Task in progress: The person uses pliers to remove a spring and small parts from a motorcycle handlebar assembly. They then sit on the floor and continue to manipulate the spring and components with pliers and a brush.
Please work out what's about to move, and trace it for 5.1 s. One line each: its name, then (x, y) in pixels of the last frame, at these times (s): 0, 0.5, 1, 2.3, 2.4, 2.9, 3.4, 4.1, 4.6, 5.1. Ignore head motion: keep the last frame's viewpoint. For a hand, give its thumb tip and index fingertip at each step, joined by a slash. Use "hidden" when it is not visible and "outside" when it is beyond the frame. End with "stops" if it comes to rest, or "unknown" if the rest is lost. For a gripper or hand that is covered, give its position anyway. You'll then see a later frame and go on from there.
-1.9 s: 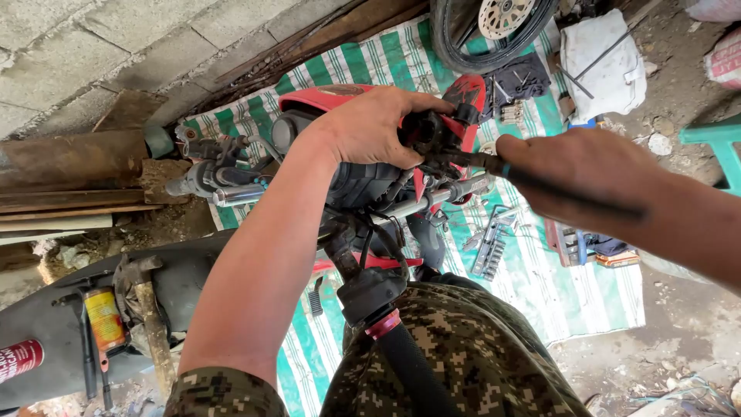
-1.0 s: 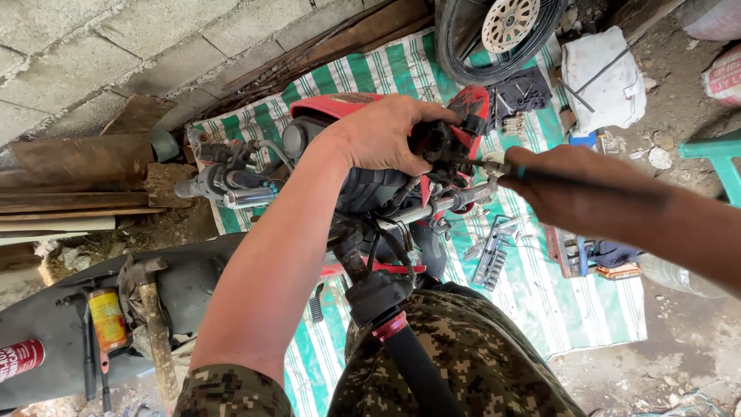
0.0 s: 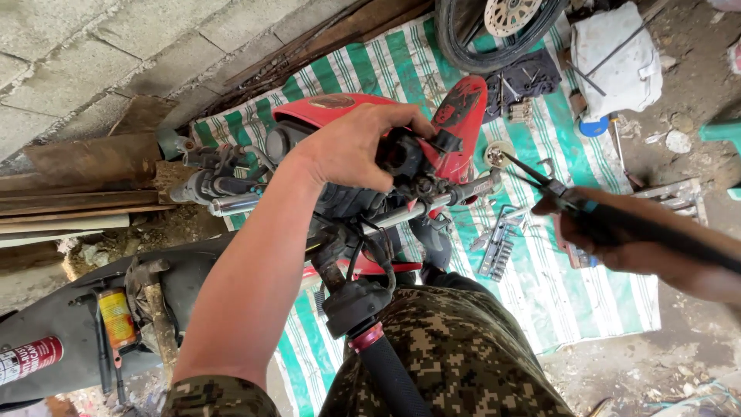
long-nose pliers with black and teal handles: (585, 207) (571, 251) (526, 302) (435, 300) (443, 294) (452, 326) (452, 324) (456, 292) (448, 292) (444, 270)
motorcycle handlebar assembly with red cowl and gauges: (345, 180) (332, 178) (312, 191) (302, 203) (302, 202) (295, 207) (291, 211) (300, 208) (310, 201) (302, 199)
left hand: (392, 177)/(433, 143) (341, 216)/(369, 152) (337, 218)/(357, 151) (345, 228)/(374, 163) (347, 228)/(374, 160) (370, 246)/(373, 161) (358, 203)/(355, 192) (370, 223)/(372, 227) (344, 214)/(338, 172) (352, 225)/(366, 157)
right hand: (595, 254)/(535, 218) (555, 257)/(552, 251) (541, 333)/(516, 300) (441, 350)/(445, 347) (443, 338)/(443, 332) (492, 412)/(439, 324) (507, 389)/(454, 313) (490, 356)/(444, 304) (462, 346)/(454, 339) (455, 310)/(450, 309)

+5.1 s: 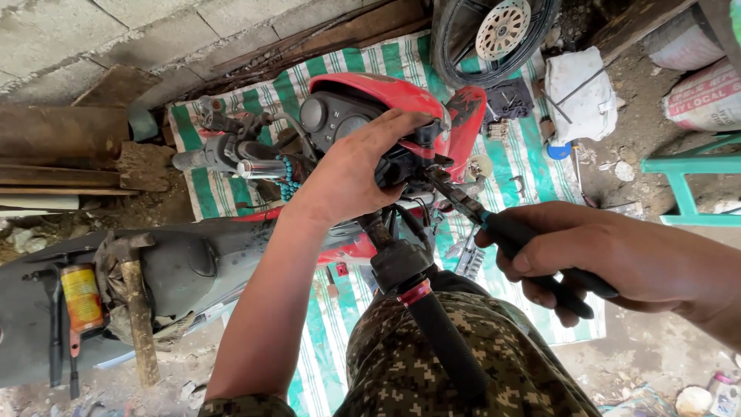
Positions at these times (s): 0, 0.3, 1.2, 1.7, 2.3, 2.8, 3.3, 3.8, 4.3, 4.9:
long-nose pliers with black and teal handles: (498, 228) (492, 223) (487, 215) (484, 216) (483, 230) (478, 235) (479, 231) (483, 239) (487, 243) (498, 234)
left hand: (395, 191)/(427, 120) (396, 192)/(430, 127) (397, 188)/(429, 120) (397, 183)/(430, 121) (400, 191)/(428, 134) (402, 189)/(428, 138) (403, 186)/(429, 137) (399, 193)/(438, 140) (406, 196)/(446, 144) (445, 202)/(476, 154)
right hand: (512, 262)/(499, 266) (511, 250)/(501, 267) (511, 237)/(472, 250) (508, 240)/(464, 247) (492, 262)/(456, 258) (490, 268)/(455, 262) (488, 263)/(456, 259) (494, 269)/(466, 263) (506, 280)/(478, 265) (520, 258)/(485, 252)

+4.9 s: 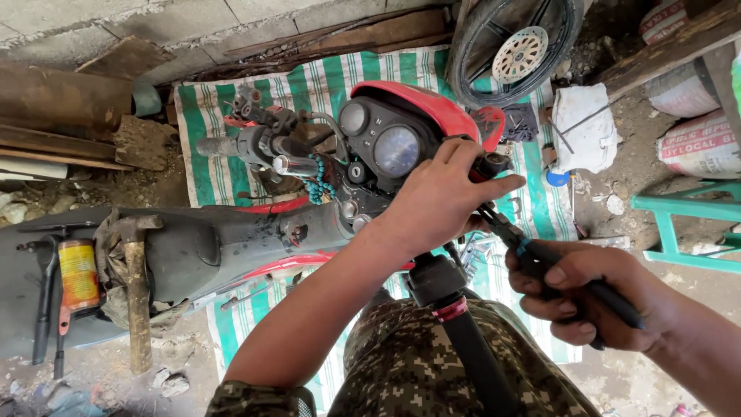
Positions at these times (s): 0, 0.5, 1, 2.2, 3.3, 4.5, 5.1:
long-nose pliers with black and teal handles: (535, 257) (544, 246) (548, 242) (544, 244) (543, 237) (537, 254) (514, 255)
motorcycle handlebar assembly with red cowl and gauges: (380, 170) (381, 168) (382, 164) (391, 154) (398, 157) (415, 150) (426, 141)
left hand: (477, 219)/(518, 177) (481, 200)/(494, 197) (472, 184)/(524, 165) (518, 149)/(524, 151) (514, 144)/(523, 148) (504, 151)/(516, 154) (504, 150)/(515, 155)
right hand: (557, 283)/(517, 272) (558, 255)/(518, 257) (548, 241)/(529, 260) (570, 268)/(541, 276) (552, 264)/(534, 271) (588, 296)/(534, 294) (557, 332)/(567, 325)

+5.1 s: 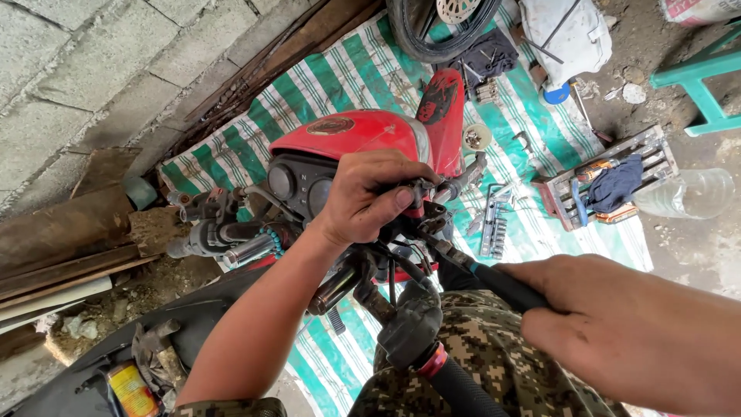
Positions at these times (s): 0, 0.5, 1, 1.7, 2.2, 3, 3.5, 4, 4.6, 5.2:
long-nose pliers with black and teal handles: (480, 273) (484, 271) (493, 263) (494, 256) (490, 262) (494, 267) (503, 279) (513, 293) (511, 289) (506, 283)
motorcycle handlebar assembly with red cowl and gauges: (329, 212) (330, 208) (330, 213) (328, 223) (322, 225) (324, 208) (323, 202) stops
left hand: (411, 192)/(435, 179) (412, 193)/(437, 179) (416, 184)/(440, 172) (416, 178)/(437, 165) (410, 178)/(431, 164) (411, 192)/(432, 177) (409, 205)/(433, 187) (407, 199)/(430, 182) stops
right hand: (546, 353)/(557, 339) (527, 315)/(516, 336) (522, 301)/(490, 267) (505, 274)/(513, 298) (506, 294)/(515, 293) (512, 308)/(493, 312) (550, 314)/(560, 359) (586, 367)/(586, 299) (594, 360)/(587, 288) (587, 356)/(574, 285)

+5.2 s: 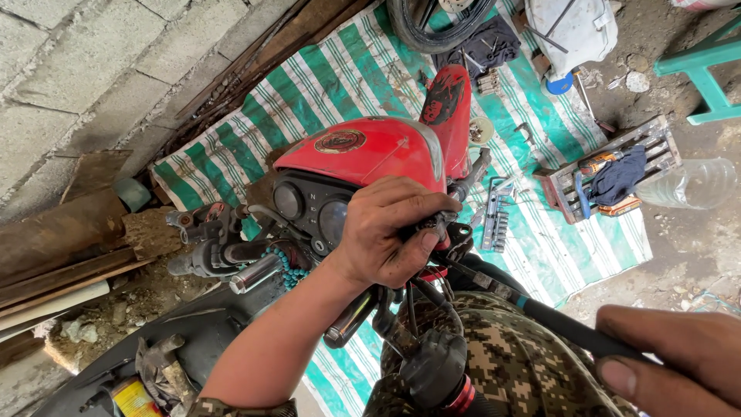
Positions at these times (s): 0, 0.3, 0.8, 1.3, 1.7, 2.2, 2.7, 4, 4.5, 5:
long-nose pliers with black and teal handles: (533, 308) (534, 307) (528, 303) (529, 304) (523, 300) (516, 295) (513, 291) (518, 294) (522, 291) (532, 282)
motorcycle handlebar assembly with red cowl and gauges: (336, 234) (336, 233) (339, 231) (344, 232) (344, 238) (342, 249) (342, 250) (355, 248) (350, 256) (333, 253)
left hand: (436, 232)/(455, 206) (436, 230)/(455, 206) (439, 231)/(459, 206) (442, 231)/(462, 207) (438, 228)/(459, 204) (437, 224)/(457, 203) (437, 222)/(458, 200) (443, 228)/(462, 207) (440, 225)/(458, 207) (440, 212)/(459, 202)
right hand: (624, 390)/(609, 314) (620, 395)/(617, 313) (606, 380)/(591, 313) (602, 384)/(578, 309) (608, 353)/(580, 303) (590, 355)/(570, 314) (575, 335)/(567, 295) (554, 307)/(573, 354) (560, 306)/(574, 349) (567, 282)/(575, 316)

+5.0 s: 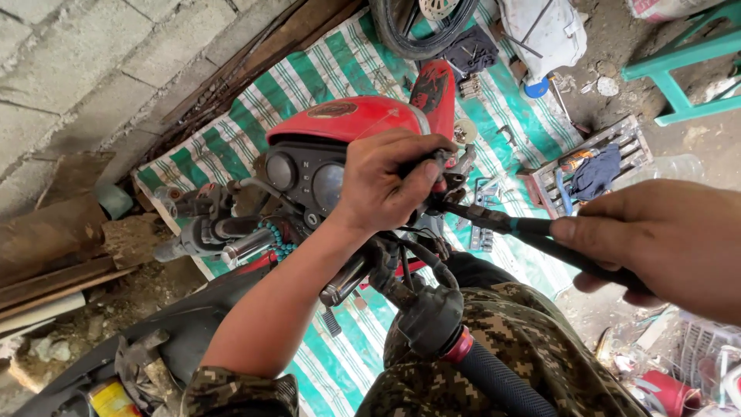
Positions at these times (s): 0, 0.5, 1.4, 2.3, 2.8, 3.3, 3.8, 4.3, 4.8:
long-nose pliers with black and teal handles: (523, 228) (525, 233) (521, 240) (523, 253) (523, 250) (514, 257) (510, 252) (515, 257) (517, 258)
motorcycle handlebar assembly with red cowl and gauges: (329, 204) (327, 203) (325, 192) (326, 184) (328, 184) (329, 178) (339, 180) (330, 187) (329, 184)
right hand: (557, 222)/(566, 259) (549, 230)/(587, 288) (539, 246)/(597, 292) (546, 272)/(607, 302) (546, 271)/(600, 290) (532, 277)/(587, 305) (527, 260)/(590, 303) (539, 277)/(594, 311) (531, 278)/(586, 306)

